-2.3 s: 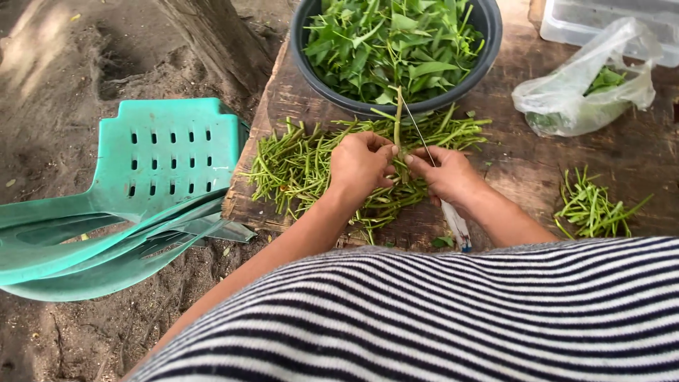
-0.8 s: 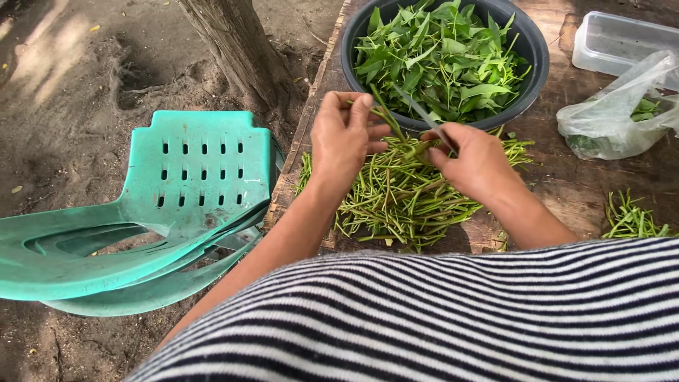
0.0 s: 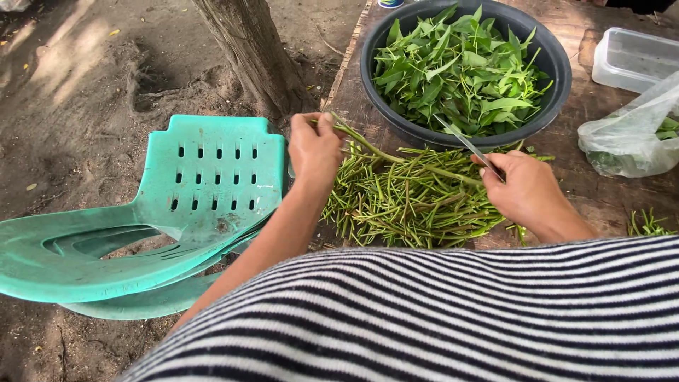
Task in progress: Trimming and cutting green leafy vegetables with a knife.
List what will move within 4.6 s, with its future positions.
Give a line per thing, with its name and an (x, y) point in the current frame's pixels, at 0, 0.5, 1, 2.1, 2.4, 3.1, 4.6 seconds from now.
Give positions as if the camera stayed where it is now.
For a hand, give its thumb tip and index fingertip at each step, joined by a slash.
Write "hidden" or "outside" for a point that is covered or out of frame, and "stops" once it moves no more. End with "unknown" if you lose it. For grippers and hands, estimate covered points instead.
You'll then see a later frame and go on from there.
white-handled knife: (492, 169) (471, 145) (428, 134) (367, 141) (367, 140) (348, 134) (368, 142)
branched green vegetable stem: (387, 157) (369, 142) (362, 118) (312, 101) (305, 104) (301, 86) (343, 90)
left hand: (326, 113)/(323, 120) (332, 102)/(327, 107) (350, 104)/(319, 117) (309, 83)/(314, 96) (298, 81)/(305, 95) (284, 68)/(303, 70) (319, 71)/(348, 81)
right hand: (482, 173)/(477, 161) (438, 146)/(440, 148) (387, 140)/(397, 137) (361, 135)/(339, 109) (360, 132)/(337, 112) (334, 128)/(312, 90) (360, 133)/(342, 94)

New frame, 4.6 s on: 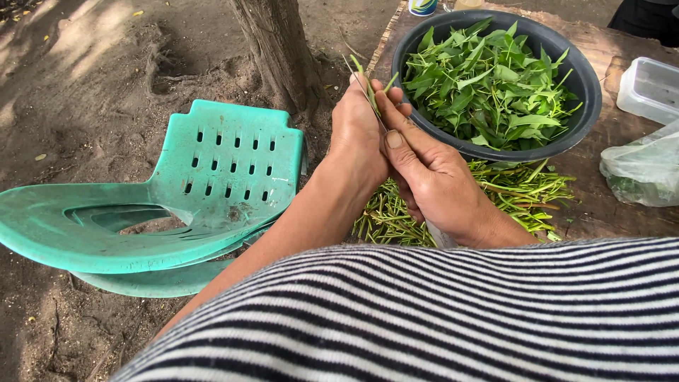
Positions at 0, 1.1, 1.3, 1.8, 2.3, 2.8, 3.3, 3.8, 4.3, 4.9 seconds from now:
white-handled knife: (395, 149) (398, 149) (397, 151) (402, 155) (410, 141) (402, 159) (401, 155) (400, 160) (418, 159) (417, 157)
branched green vegetable stem: (371, 95) (378, 107) (380, 112) (384, 115) (388, 111) (388, 126) (389, 129) (391, 134) (407, 138) (399, 137)
left hand: (351, 74)/(378, 87) (366, 98)/(388, 103) (365, 103)/(387, 106) (370, 108)/(402, 110) (367, 90)/(403, 94) (365, 94)/(392, 109) (369, 97)/(395, 113) (372, 109)/(396, 127) (384, 115)/(413, 129) (383, 111)/(406, 135)
right hand: (390, 139)/(375, 99) (390, 145)/(382, 106) (391, 145)/(384, 109) (396, 149)/(393, 107) (400, 144)/(394, 104) (395, 154)/(390, 115) (397, 152)/(389, 112) (399, 155)/(391, 118) (415, 158)/(407, 116) (409, 153)/(401, 120)

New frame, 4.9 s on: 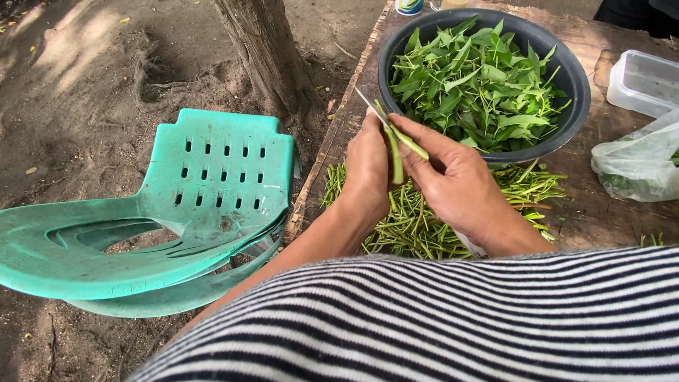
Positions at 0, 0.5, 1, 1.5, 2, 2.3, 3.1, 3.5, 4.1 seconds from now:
white-handled knife: (411, 157) (408, 153) (412, 149) (423, 151) (427, 150) (430, 149) (469, 150) (507, 153) (552, 182)
branched green vegetable stem: (390, 136) (393, 139) (400, 136) (411, 137) (414, 139) (420, 139) (437, 148) (425, 136) (472, 143)
left hand: (372, 110)/(398, 134) (372, 104)/(399, 123) (379, 106)/(406, 125) (391, 100)/(416, 125) (395, 109)/(418, 136) (399, 106)/(423, 129) (436, 134)/(430, 162) (437, 127)/(436, 133) (495, 133)/(479, 141)
right hand: (402, 154)/(392, 120) (403, 150)/(392, 114) (406, 144)/(394, 111) (421, 145)/(410, 109) (422, 145)/(412, 113) (427, 145)/(418, 109) (456, 152)/(462, 109) (511, 99)/(472, 126) (514, 162)/(508, 172)

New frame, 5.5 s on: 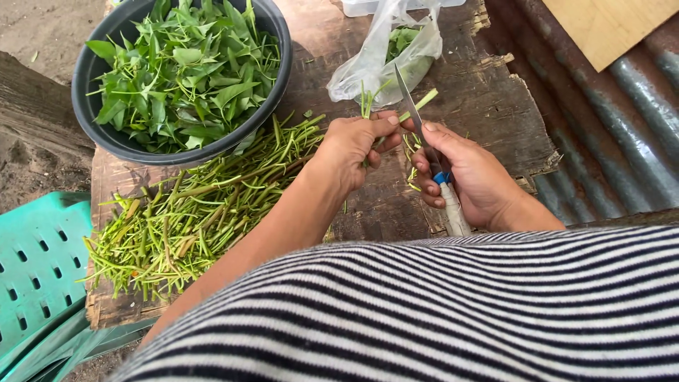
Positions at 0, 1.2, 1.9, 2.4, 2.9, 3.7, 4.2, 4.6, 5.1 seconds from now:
white-handled knife: (431, 157) (466, 167) (339, 147) (175, 188) (61, 216) (1, 217) outside outside (1, 220)
branched green vegetable stem: (371, 122) (401, 130) (261, 75) (134, 100) (49, 129) outside outside outside outside
left hand: (393, 119)/(393, 117) (407, 127)/(412, 127) (263, 80)/(270, 73) (116, 97)/(133, 95) (21, 120)/(40, 116) outside outside outside outside
right hand: (430, 125)/(405, 134) (449, 170)/(448, 178) (320, 120)/(300, 102) (140, 176)/(117, 129) (19, 205)/outside outside outside outside outside

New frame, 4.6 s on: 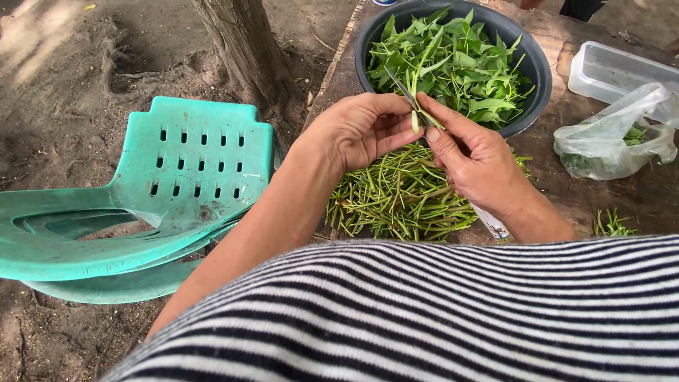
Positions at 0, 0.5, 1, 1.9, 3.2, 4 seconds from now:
white-handled knife: (440, 143) (438, 145) (436, 151) (426, 138) (435, 131) (485, 149)
branched green vegetable stem: (414, 101) (416, 111) (416, 118) (409, 111) (412, 96) (466, 113)
left hand: (407, 102)/(408, 104) (411, 109)/(415, 107) (408, 111)/(411, 111) (402, 110)/(410, 97) (402, 79)/(407, 80) (459, 108)/(466, 105)
right hand: (428, 135)/(419, 97) (428, 138)/(421, 99) (424, 142)/(419, 105) (414, 129)/(408, 93) (422, 119)/(421, 78) (472, 136)/(478, 94)

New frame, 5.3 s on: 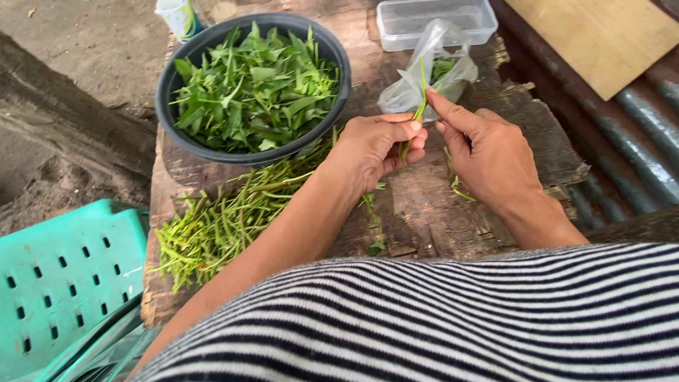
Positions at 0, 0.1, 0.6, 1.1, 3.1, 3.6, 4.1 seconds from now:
white-handled knife: (456, 143) (482, 141) (538, 149) (524, 169) (506, 160) (484, 174) (386, 208)
branched green vegetable stem: (418, 115) (439, 114) (488, 126) (486, 127) hidden hidden hidden
left hand: (417, 125)/(418, 121) (436, 123)/(437, 120) (490, 138)/(458, 109) (490, 141)/(488, 146) unknown
right hand: (441, 129)/(430, 94) (467, 125)/(461, 88) (531, 114)/(530, 146) (508, 134)/(491, 126) (494, 136)/(482, 151) (474, 147)/(468, 181) (370, 178)/(361, 198)

